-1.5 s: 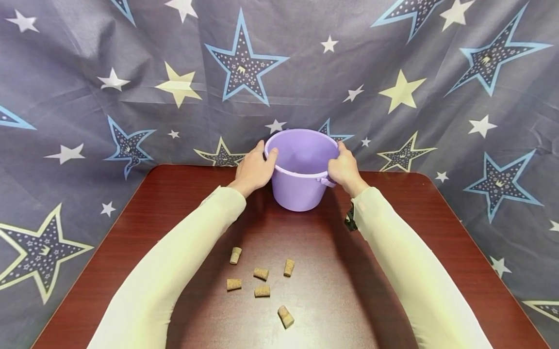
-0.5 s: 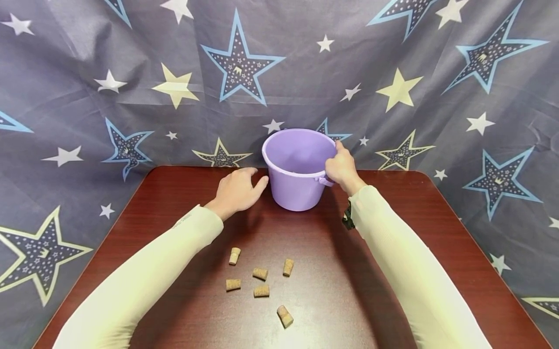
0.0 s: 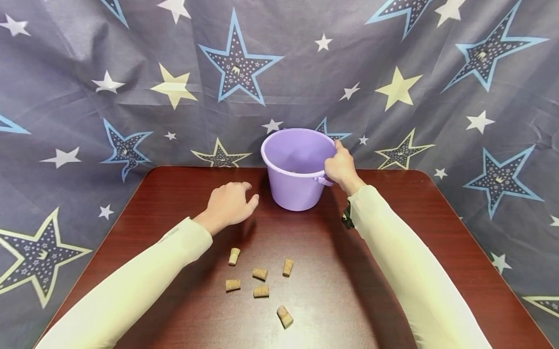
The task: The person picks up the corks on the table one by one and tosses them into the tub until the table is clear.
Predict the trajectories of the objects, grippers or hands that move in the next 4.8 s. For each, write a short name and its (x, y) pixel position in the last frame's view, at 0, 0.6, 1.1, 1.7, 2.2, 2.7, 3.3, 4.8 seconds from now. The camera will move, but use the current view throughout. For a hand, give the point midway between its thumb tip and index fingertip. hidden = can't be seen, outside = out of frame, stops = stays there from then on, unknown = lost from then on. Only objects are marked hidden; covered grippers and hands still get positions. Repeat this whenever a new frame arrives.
small tan cork: (234, 257) (234, 257) (234, 257) (234, 257) (234, 255) (233, 255) (246, 239) (274, 183)
left hand: (248, 190) (245, 209) (242, 227) (234, 246) (229, 256) (223, 255) (237, 240) (266, 186)

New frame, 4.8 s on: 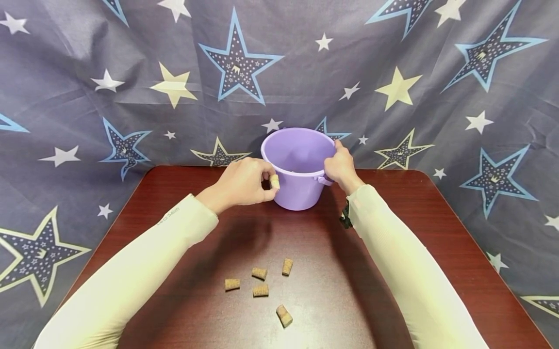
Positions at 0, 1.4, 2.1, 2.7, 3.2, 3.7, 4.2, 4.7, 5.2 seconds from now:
small tan cork: (274, 182) (289, 161) (289, 159) hidden hidden hidden hidden hidden hidden
left hand: (266, 186) (280, 165) (282, 163) (282, 157) (280, 163) (276, 176) (275, 192) (277, 206) (282, 223)

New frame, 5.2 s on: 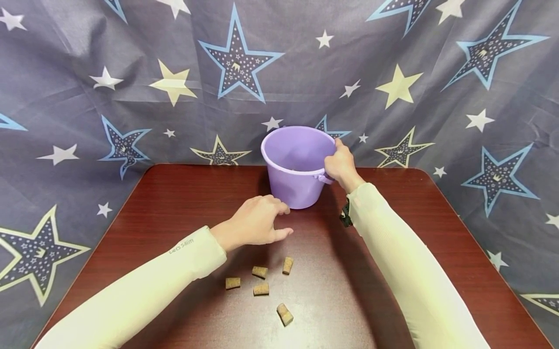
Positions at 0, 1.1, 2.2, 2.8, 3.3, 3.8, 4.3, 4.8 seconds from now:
small tan cork: (287, 266) (287, 266) (288, 264) (292, 239) (291, 216) (292, 195) (293, 179) (290, 167)
left hand: (283, 222) (283, 262) (277, 268) (281, 243) (282, 222) (283, 201) (284, 183) (282, 172)

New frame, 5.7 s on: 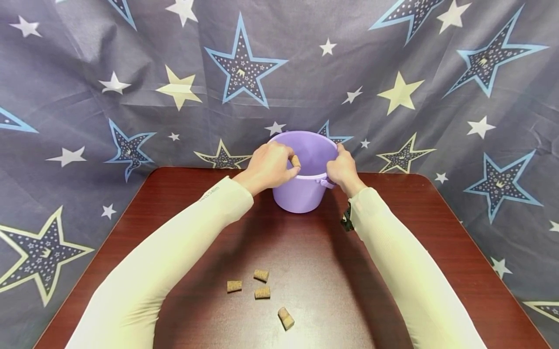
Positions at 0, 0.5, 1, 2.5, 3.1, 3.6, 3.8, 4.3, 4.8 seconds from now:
left hand: (288, 167) (289, 166) (288, 161) (282, 187) (274, 206) (270, 224) (268, 230) (264, 256) (257, 269)

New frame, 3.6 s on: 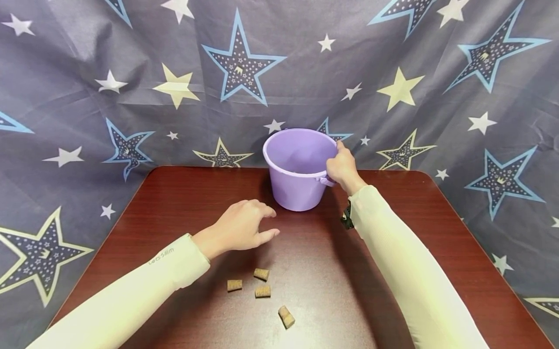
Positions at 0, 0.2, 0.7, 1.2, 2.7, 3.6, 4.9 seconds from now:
small tan cork: (261, 274) (261, 274) (261, 274) (261, 274) (267, 261) (276, 233) (288, 196)
left hand: (269, 222) (268, 229) (264, 255) (256, 269) (255, 261) (266, 237) (278, 201)

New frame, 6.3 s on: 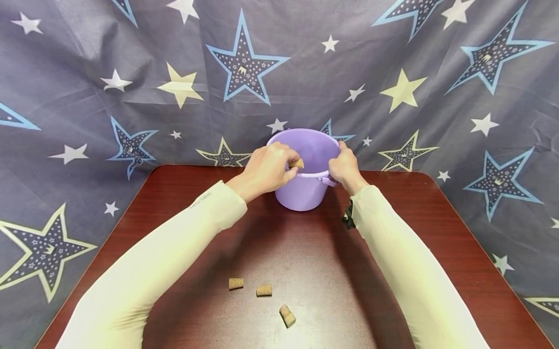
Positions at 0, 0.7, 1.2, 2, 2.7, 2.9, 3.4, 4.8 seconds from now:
left hand: (290, 169) (291, 163) (288, 160) (283, 168) (275, 183) (274, 187) (270, 198) (258, 234)

